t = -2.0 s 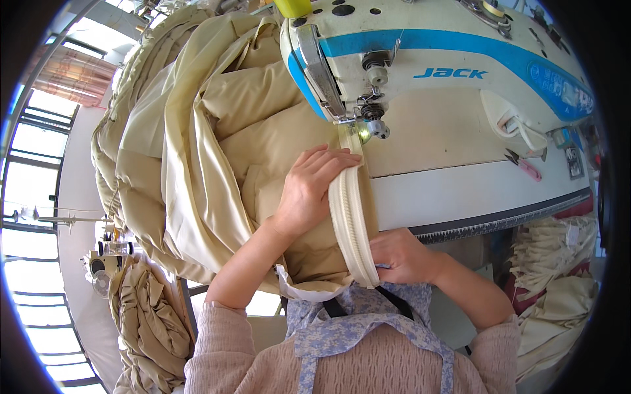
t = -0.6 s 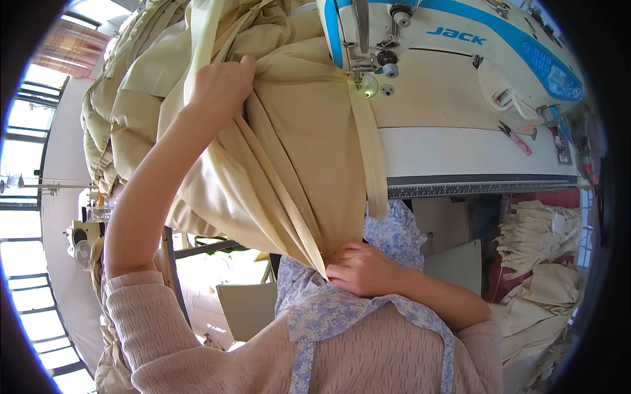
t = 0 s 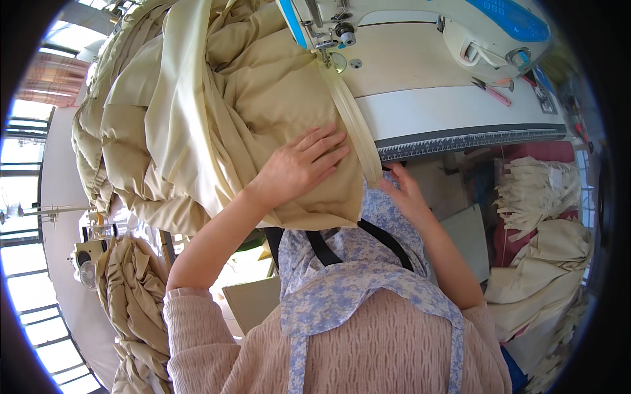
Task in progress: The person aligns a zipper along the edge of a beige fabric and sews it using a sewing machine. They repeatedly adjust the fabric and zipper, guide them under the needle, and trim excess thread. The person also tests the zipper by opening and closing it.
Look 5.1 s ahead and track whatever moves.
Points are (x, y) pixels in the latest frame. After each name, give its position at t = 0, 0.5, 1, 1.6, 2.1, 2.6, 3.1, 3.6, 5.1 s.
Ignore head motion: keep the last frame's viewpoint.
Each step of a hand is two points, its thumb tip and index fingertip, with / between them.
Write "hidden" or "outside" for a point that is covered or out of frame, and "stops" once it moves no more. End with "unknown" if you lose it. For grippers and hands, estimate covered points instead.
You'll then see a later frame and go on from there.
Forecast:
beige padded jacket: (232, 118) (234, 126) (229, 125) (223, 109) (231, 96) (225, 101) (222, 108) (218, 94) (219, 96)
cream zipper: (355, 123) (348, 131) (340, 133) (337, 139) (331, 124) (344, 122) (336, 111) (333, 96) (326, 86)
left hand: (328, 167)/(352, 144) (339, 197)/(366, 179) (335, 204)/(360, 187) (325, 131)/(335, 100) (325, 116)/(331, 97) (332, 129)/(338, 116) (329, 118)/(334, 105) (328, 127)/(336, 109) (334, 131)/(338, 114)
right hand: (380, 177)/(380, 174) (352, 208)/(342, 200) (361, 222)/(356, 214) (372, 170)/(353, 148) (352, 179)/(343, 168) (356, 182)/(346, 173) (351, 169)/(339, 159) (349, 186)/(343, 177) (345, 176)/(333, 162)

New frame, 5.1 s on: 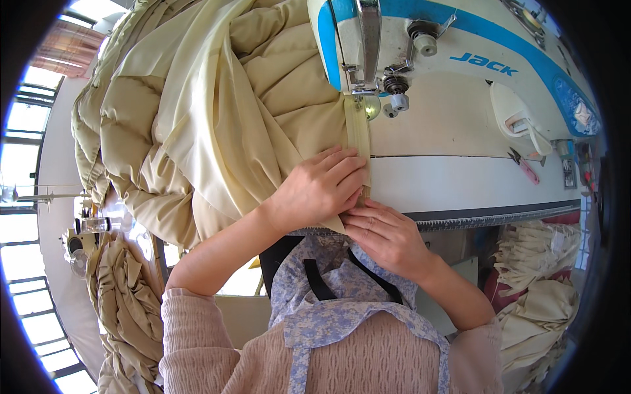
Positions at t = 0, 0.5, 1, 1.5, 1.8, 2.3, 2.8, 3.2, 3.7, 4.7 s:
beige padded jacket: (227, 123) (229, 119) (230, 119) (234, 119) (234, 123) (225, 123) (220, 112) (221, 107) (220, 102) (217, 98)
cream zipper: (358, 143) (358, 141) (356, 135) (360, 144) (358, 145) (361, 139) (361, 128) (360, 131) (363, 132) (359, 129)
left hand: (354, 187)/(362, 171) (352, 179)/(362, 166) (352, 180)/(360, 159) (343, 193)/(361, 178) (342, 195)/(362, 179) (344, 191)/(360, 180) (348, 152)/(357, 139) (343, 149)/(356, 138) (342, 134)/(351, 125) (339, 128)/(347, 120)
right hand: (356, 238)/(346, 223) (356, 235)/(354, 226) (366, 182)/(376, 175) (367, 231)/(361, 223) (370, 232)/(362, 223) (370, 229)/(363, 223) (371, 186)/(364, 178) (374, 186)/(365, 177) (373, 169)/(366, 162) (371, 158)/(363, 150)

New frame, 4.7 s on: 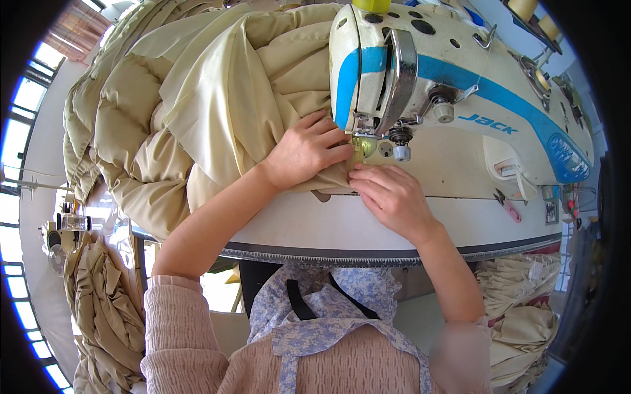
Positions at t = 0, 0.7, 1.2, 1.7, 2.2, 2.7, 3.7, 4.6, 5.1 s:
beige padded jacket: (217, 113) (219, 114) (208, 118) (209, 127) (192, 180) (209, 156) (200, 193) (205, 196) (205, 196)
cream zipper: (352, 158) (352, 154) (356, 151) (354, 149) (336, 160) (318, 174) (338, 180) (340, 187) (340, 186)
thin marking pen: hidden hidden hidden hidden hidden hidden (537, 221) (355, 196) (351, 199)
left hand: (334, 158)/(343, 151) (335, 151)/(346, 142) (339, 150)/(345, 144) (202, 108)/(198, 108) (210, 144)/(215, 130) (301, 140)/(307, 116) (316, 247)/(329, 230) (309, 249)/(320, 232) (309, 249)/(319, 233)
right hand: (363, 191)/(356, 183) (364, 187)/(356, 176) (363, 183)/(357, 176) (331, 213)/(334, 211) (307, 271)/(284, 258) (379, 274)/(377, 266) (537, 209)/(539, 200) (329, 200)/(330, 206) (325, 203)/(328, 205)

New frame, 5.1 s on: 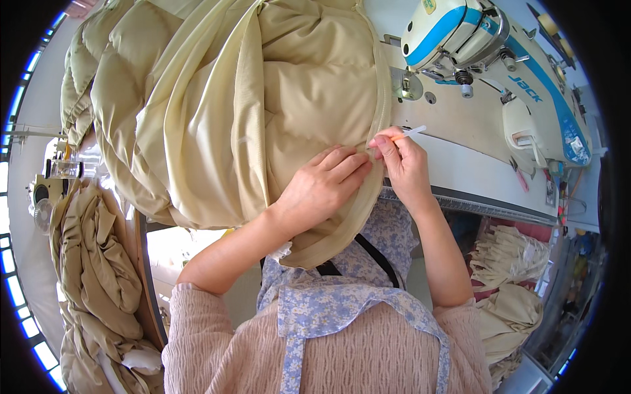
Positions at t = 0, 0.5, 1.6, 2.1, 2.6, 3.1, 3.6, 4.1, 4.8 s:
beige padded jacket: (242, 118) (235, 116) (219, 103) (220, 104) (226, 97) (223, 91) (225, 80) (222, 73) (222, 79)
cream zipper: (380, 128) (381, 128) (347, 115) (346, 117) (366, 109) (349, 102) (352, 101) (350, 96) (350, 104)
thin marking pen: (399, 136) (436, 132) (362, 82) (363, 82) (395, 87) (374, 33) (367, 27) (349, 33) (366, 36)
left hand: (351, 184)/(366, 165) (380, 109)/(385, 86) (331, 146)/(333, 121) (330, 147)/(332, 121) (343, 48)/(343, 33) (330, 72)/(328, 61) (332, 67)/(340, 55) (329, 67)/(337, 55) (321, 54)/(329, 44)
right hand: (376, 135)/(374, 140) (427, 123)/(411, 126) (342, 85)/(342, 91) (342, 85)/(341, 91) (368, 78)/(363, 78) (359, 25)/(349, 26) (352, 21)/(345, 24) (346, 25)/(343, 31) (351, 31)/(343, 31)

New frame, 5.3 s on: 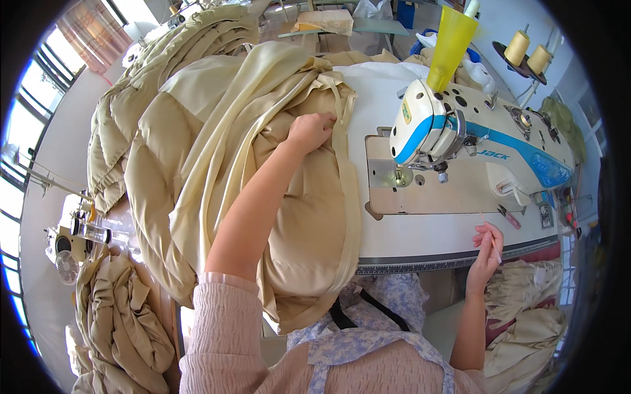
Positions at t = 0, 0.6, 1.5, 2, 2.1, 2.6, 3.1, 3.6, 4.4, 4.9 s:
beige padded jacket: (246, 177) (253, 216) (263, 206) (272, 204) (276, 200) (273, 207) (269, 212) (266, 216) (267, 216) (256, 196)
cream zipper: (348, 187) (355, 207) (372, 206) (376, 206) (383, 208) (379, 219) (378, 211) (376, 212) (379, 210) (377, 197)
thin marking pen: (492, 242) (544, 216) (314, 297) (399, 324) (403, 309) (394, 311) (413, 253) (403, 246) (432, 242) hidden
left hand: (328, 129)/(332, 120) (338, 144)/(341, 131) (362, 171)/(361, 141) (356, 157)/(360, 135) (371, 184)/(376, 165) (374, 259)/(382, 215) (378, 266)/(378, 221) (377, 269)/(377, 220) (377, 270)/(378, 221) (354, 167)/(357, 148)
right hand: (488, 234)/(484, 225) (543, 222)/(544, 213) (305, 317)/(314, 291) (384, 315)/(375, 301) (391, 299)/(381, 288) (388, 298)/(377, 292) (397, 254)/(392, 253) (386, 247)/(384, 249) (435, 241)/(426, 240) (523, 214)/(532, 208)

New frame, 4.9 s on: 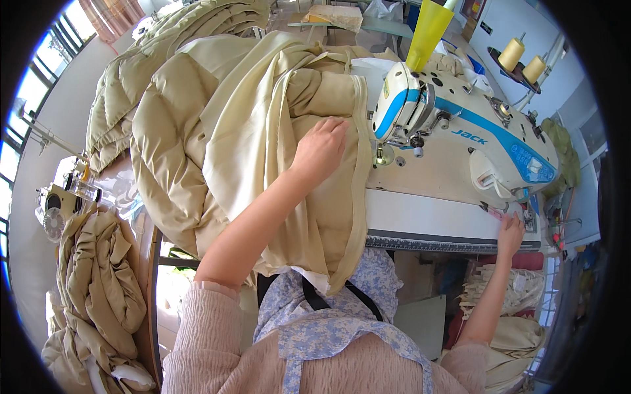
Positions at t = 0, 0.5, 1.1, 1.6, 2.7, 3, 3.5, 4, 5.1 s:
beige padded jacket: (251, 158) (267, 83) (239, 151) (242, 149) (227, 155) (210, 184) (208, 190) (215, 198) (233, 194)
cream zipper: (363, 172) (350, 165) (334, 156) (344, 154) (313, 152) (252, 202) (263, 221) (294, 221) (318, 214)
left hand: (345, 141)/(349, 126) (280, 184)/(285, 173) (307, 136)/(305, 136) (337, 108)/(338, 102) (283, 245)/(290, 241) (216, 282)/(221, 274) (207, 255)/(213, 254) (248, 264)/(254, 265) (273, 269)/(261, 239)
right hand: (506, 217)/(516, 213) (481, 214)/(480, 216) (314, 205)/(321, 174) (325, 190)/(332, 162) (319, 39)/(323, 46) (304, 74)/(331, 79) (286, 188)/(316, 196) (268, 279)/(280, 265) (287, 253)/(290, 253)

